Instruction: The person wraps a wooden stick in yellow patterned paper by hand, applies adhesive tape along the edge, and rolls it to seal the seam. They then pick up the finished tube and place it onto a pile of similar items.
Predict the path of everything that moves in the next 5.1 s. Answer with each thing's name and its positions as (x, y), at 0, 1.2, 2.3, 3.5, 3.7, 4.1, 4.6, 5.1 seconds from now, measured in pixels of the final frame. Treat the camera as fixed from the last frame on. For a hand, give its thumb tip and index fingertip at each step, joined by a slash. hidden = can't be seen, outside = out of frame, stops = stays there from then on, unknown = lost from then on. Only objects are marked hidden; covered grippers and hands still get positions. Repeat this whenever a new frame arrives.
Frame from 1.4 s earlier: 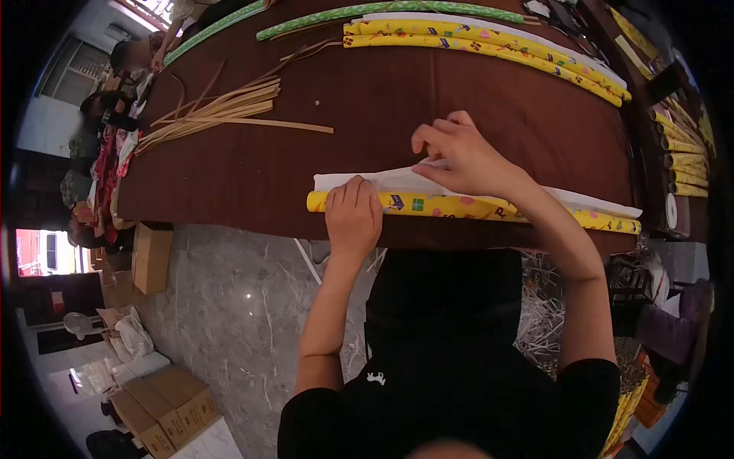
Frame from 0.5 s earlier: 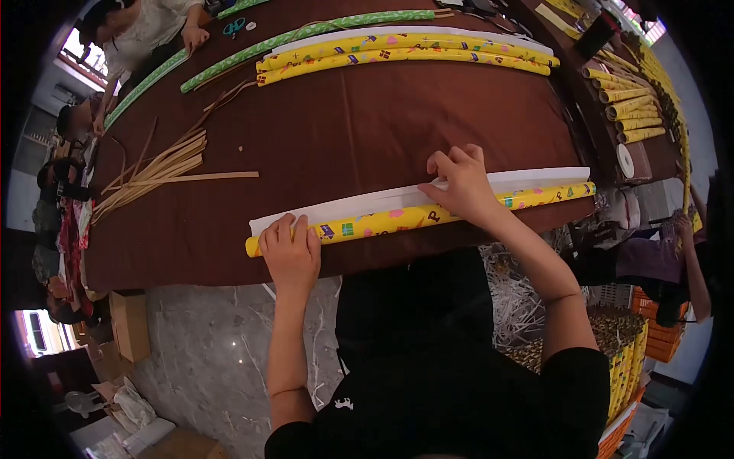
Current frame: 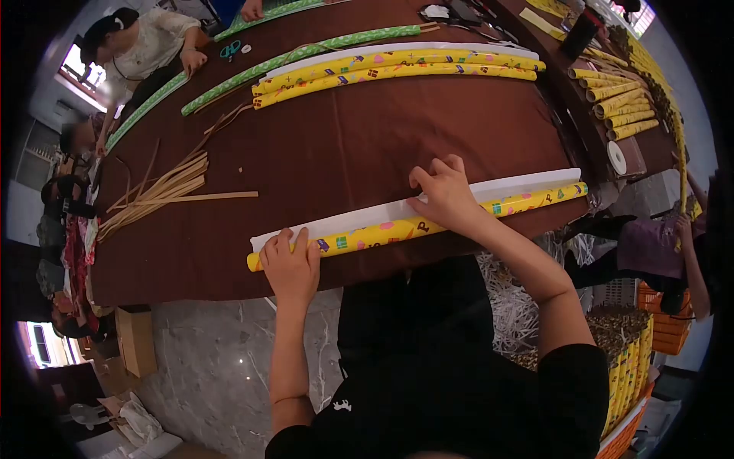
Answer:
yellow patterned paper-wrapped tube: (408, 227) (430, 222) (458, 218) (469, 220) (441, 228) (407, 236) (399, 240) (415, 235)
small white tape roll: (422, 197) (460, 188) (507, 182) (509, 185) (500, 189) (463, 199) (464, 199) (521, 193)
left hand: (311, 244)/(303, 230) (423, 225)/(410, 209) (420, 227)/(408, 208) (423, 241)/(420, 219) (404, 247)/(400, 224) (372, 258)/(363, 229) (457, 229)/(450, 212) (457, 228)/(446, 212)
right hand: (413, 198)/(419, 183) (444, 195)/(455, 178) (494, 184)/(507, 169) (496, 187)/(509, 175) (486, 190)/(498, 178) (451, 198)/(462, 184) (450, 195)/(463, 182) (503, 195)/(513, 182)

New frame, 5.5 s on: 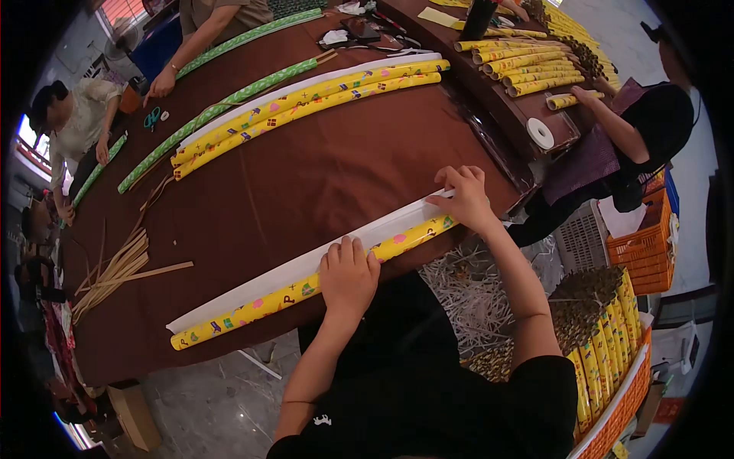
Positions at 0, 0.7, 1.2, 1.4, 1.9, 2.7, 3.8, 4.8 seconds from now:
yellow patterned paper-wrapped tube: (341, 269) (343, 271) (333, 274) (341, 271) (366, 256) (382, 245) (391, 241) (390, 243)
small white tape roll: (446, 193) (437, 196) (444, 192) (473, 182) (485, 179) (501, 174) (489, 172) (485, 169)
left hand: (370, 255)/(356, 240) (387, 244)/(370, 232) (435, 223)/(422, 211) (434, 224)/(420, 211) (429, 225)/(422, 217) (466, 185)/(464, 179) (470, 180)/(477, 166) (469, 181)/(466, 179)
right hand: (432, 200)/(440, 181) (428, 200)/(433, 183) (433, 196)/(441, 179) (456, 191)/(465, 176) (471, 182)/(482, 167) (472, 184)/(484, 173) (480, 184)/(482, 181) (478, 185)/(478, 177)

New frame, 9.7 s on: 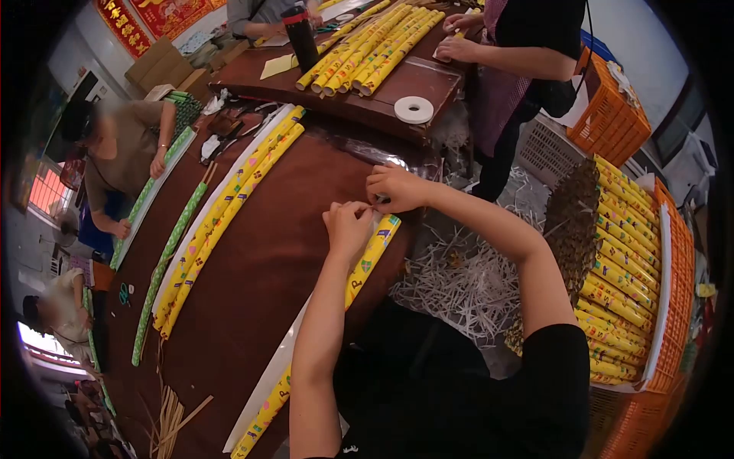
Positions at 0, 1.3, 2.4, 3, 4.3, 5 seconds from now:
small white tape roll: (380, 196) (379, 190) (396, 170) (388, 181) (381, 174) (381, 174)
left hand: (372, 210)/(370, 210) (371, 210)/(371, 209) (370, 210)/(372, 212) (372, 209)/(372, 209) (356, 192)/(347, 179) (333, 350)/(318, 334)
right hand: (381, 211)/(382, 203) (378, 198)/(365, 190) (398, 181)/(392, 153) (386, 193)/(382, 149) (376, 279)/(358, 266) (379, 262)/(364, 253)

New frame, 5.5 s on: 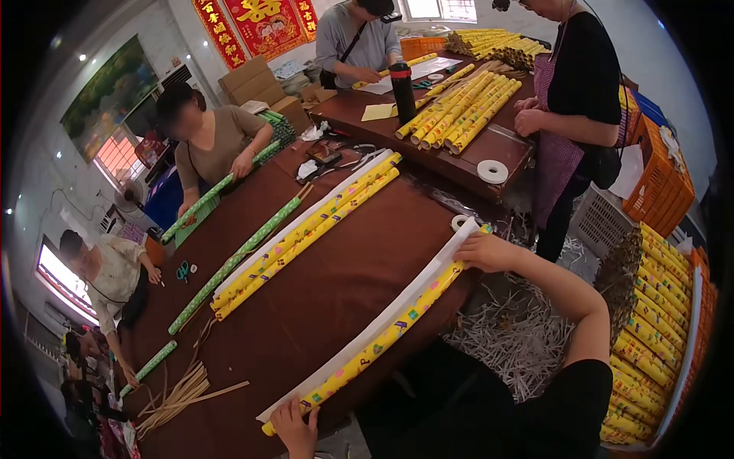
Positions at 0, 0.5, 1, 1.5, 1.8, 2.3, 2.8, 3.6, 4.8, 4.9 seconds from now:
yellow patterned paper-wrapped tube: (387, 336) (387, 339) (356, 366) (369, 352) (397, 333) (404, 327) (378, 349) (362, 363) (366, 358) (368, 356)
left hand: (315, 411)/(296, 400) (315, 413)/(297, 403) (313, 413)/(294, 403) (306, 414)/(288, 408) (267, 421)/(254, 420) (262, 415)/(248, 410) (270, 420)/(247, 413) (269, 418)/(244, 417) (264, 414)/(251, 407) (263, 412)/(250, 406)
right hand: (468, 269)/(457, 260) (450, 273)/(431, 256) (275, 411)/(267, 403) (276, 414)/(269, 412) (275, 416)/(269, 416) (273, 419)/(270, 417) (274, 416)/(274, 412) (272, 417)/(274, 414) (262, 408)/(265, 406) (262, 408)/(264, 405)

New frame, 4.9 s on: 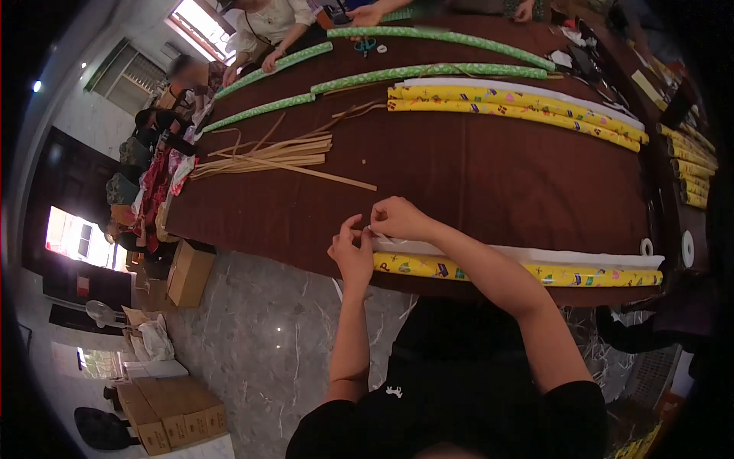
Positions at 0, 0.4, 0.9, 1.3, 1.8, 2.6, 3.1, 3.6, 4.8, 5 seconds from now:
yellow patterned paper-wrapped tube: (516, 270) (515, 273) (494, 267) (501, 269) (499, 267) (542, 273) (567, 283) (562, 281) (537, 281) (510, 279)
white tape backing strip: (380, 238) (404, 219) (431, 200) (603, 203) hidden hidden hidden hidden hidden hidden
left hand: (368, 232)/(360, 216) (463, 275)/(462, 262) (481, 288)/(479, 265) (483, 282)/(483, 259) (485, 283)/(484, 258) (476, 280)/(482, 261) (447, 284)/(456, 264) (437, 286)/(446, 266) (439, 287)/(451, 266) (443, 288)/(450, 266)
right hand: (372, 228)/(375, 225) (387, 193)/(389, 198) (412, 158)/(410, 165) (576, 35)/(574, 39) (664, 232)/(672, 217) (622, 318)/(638, 297) (637, 282)/(648, 275) (644, 270)/(645, 266) stops

